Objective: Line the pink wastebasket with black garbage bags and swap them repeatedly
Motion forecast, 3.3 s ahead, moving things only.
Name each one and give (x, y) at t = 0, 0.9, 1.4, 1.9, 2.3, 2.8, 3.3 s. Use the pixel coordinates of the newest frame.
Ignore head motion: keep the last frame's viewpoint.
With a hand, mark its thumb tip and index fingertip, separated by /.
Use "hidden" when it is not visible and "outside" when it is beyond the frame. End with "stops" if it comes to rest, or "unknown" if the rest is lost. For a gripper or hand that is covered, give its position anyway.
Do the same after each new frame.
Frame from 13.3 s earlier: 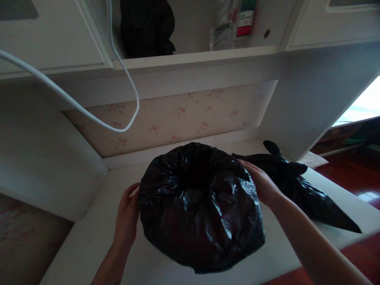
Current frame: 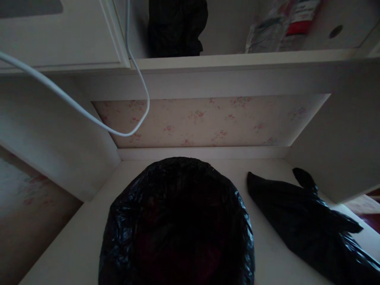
pink plastic wastebasket: hidden (176, 235) (174, 246) stops
empty black garbage bag: hidden (176, 232) (177, 247) (180, 244) (180, 235) (177, 244) (178, 233)

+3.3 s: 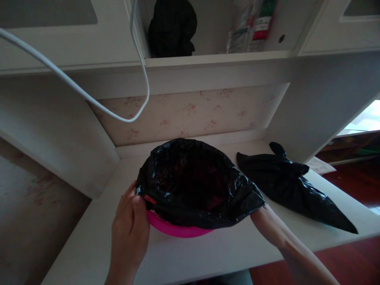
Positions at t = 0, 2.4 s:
empty black garbage bag: (195, 184) (134, 187)
left hand: (139, 193)/(148, 189) (109, 150)/(88, 145)
right hand: (235, 191)/(225, 175) (243, 212)/(239, 214)

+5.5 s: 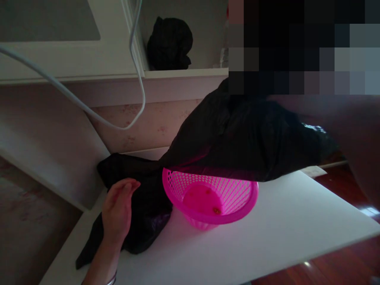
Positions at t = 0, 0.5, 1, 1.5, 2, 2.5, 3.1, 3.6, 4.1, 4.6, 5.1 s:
black garbage bag with trash: hidden (217, 165) (201, 187) (195, 198) (197, 189) (196, 192) (197, 188) (196, 190) (195, 192) (194, 187) (192, 172)
left hand: (129, 184)/(132, 183) (169, 168)/(170, 161) unknown

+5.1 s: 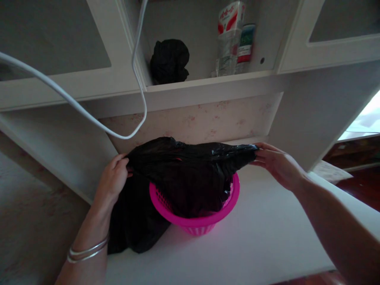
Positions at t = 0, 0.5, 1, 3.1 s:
black garbage bag with trash: (191, 174) (191, 178) (196, 198) (197, 199)
left hand: (126, 158)/(130, 155) (175, 175)/(179, 160) (180, 226)/(186, 219) unknown
right hand: (252, 151)/(249, 150) (210, 173)/(197, 154) (245, 247)/(236, 249) (229, 210)/(222, 213)

